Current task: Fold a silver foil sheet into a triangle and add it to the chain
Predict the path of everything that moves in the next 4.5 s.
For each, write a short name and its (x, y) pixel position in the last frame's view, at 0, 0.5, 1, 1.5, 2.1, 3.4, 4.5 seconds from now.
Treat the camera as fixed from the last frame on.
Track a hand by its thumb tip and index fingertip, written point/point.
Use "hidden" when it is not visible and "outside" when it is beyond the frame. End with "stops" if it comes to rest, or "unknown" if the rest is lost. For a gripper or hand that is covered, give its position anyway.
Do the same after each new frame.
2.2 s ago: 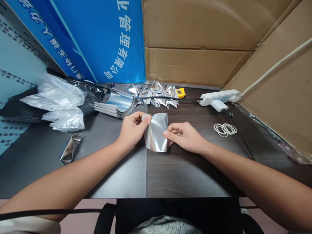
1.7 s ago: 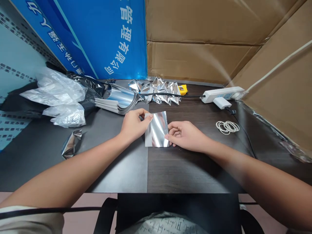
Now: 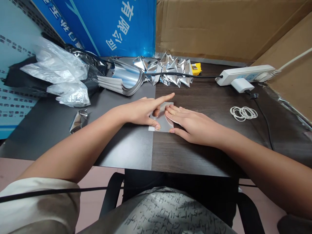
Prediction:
silver foil sheet: (162, 118) (161, 117) (164, 117) (171, 112) (173, 114) (177, 115) (175, 116)
left hand: (161, 129)/(174, 96) (159, 130)/(164, 104) (160, 122)/(159, 108) (165, 121)/(164, 112) (165, 123)/(164, 119) (168, 132)/(175, 126) (160, 133)/(176, 131)
right hand: (170, 129)/(163, 114) (169, 124)/(165, 118) (169, 128)/(169, 120) (164, 126)/(176, 114) (178, 117)/(182, 109) (189, 131)/(179, 115) (176, 130)/(173, 115)

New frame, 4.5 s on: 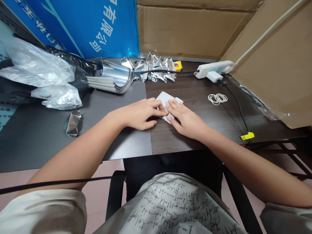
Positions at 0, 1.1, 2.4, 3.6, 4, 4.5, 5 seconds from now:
left hand: (155, 121)/(168, 118) (156, 123)/(164, 121) (161, 120)/(167, 118) (159, 110)/(161, 112) (166, 104)/(165, 104) (168, 112)/(170, 110) (168, 115)/(172, 115)
right hand: (168, 118)/(164, 106) (169, 118)/(165, 104) (163, 104)/(155, 95) (170, 111)/(163, 109) (170, 112)/(167, 110) stops

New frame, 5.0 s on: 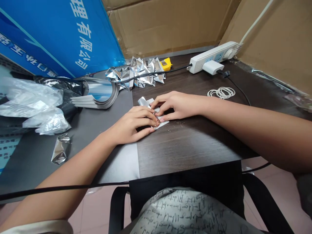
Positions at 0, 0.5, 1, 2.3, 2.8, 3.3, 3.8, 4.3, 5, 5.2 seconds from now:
left hand: (154, 129)/(160, 127) (156, 132)/(160, 128) (156, 132)/(162, 129) (156, 132)/(163, 128) (156, 133)/(161, 130) (156, 134)/(161, 130) (156, 134)/(161, 130) (155, 133)/(160, 129) (154, 135)/(155, 133) (153, 136)/(155, 133)

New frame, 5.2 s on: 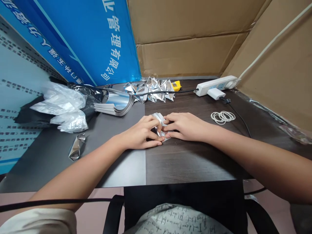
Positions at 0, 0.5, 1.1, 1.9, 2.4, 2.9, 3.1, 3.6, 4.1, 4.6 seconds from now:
silver foil sheet: (160, 127) (160, 128) (161, 128) (161, 126) (165, 125) (165, 117) stops
left hand: (162, 146)/(164, 143) (153, 126)/(154, 125) (154, 126)/(156, 124) (165, 152)/(165, 153) (156, 130)/(157, 125) (160, 141)/(165, 134) (158, 135)/(162, 130) (156, 133)/(161, 130) (156, 132)/(161, 130) (156, 133)/(162, 133)
right hand: (165, 135)/(162, 132) (165, 134)/(162, 132) (165, 136)/(162, 132) (166, 136)/(160, 134) (168, 130)/(168, 130) (165, 128)/(163, 126) (164, 128)/(161, 128) stops

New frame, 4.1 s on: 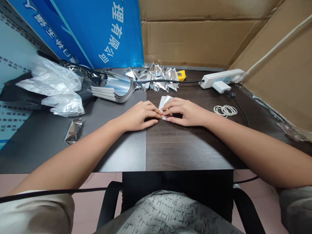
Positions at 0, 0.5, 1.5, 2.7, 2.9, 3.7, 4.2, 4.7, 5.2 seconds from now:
silver foil sheet: (165, 107) (165, 107) (159, 119) (160, 129) (159, 129) (158, 130) stops
left hand: (158, 121)/(163, 119) (158, 122)/(164, 122) (152, 106)/(153, 109) (151, 116)/(153, 117) (149, 117)/(151, 118) (147, 119)/(152, 121) (145, 120)/(150, 122) stops
right hand: (167, 120)/(162, 117) (165, 120)/(162, 120) (165, 128)/(166, 129) (162, 133)/(156, 127) (162, 134)/(155, 126) (162, 134)/(153, 125) (162, 134)/(153, 126) (161, 134)/(152, 126) (161, 133)/(154, 128)

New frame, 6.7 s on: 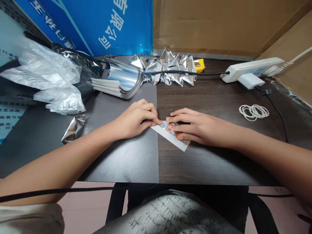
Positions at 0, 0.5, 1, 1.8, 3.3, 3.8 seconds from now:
left hand: (154, 121)/(161, 125) (154, 121)/(161, 126) (153, 121)/(159, 126) (153, 122)/(160, 126) (145, 122)/(149, 131) (155, 129)/(158, 130)

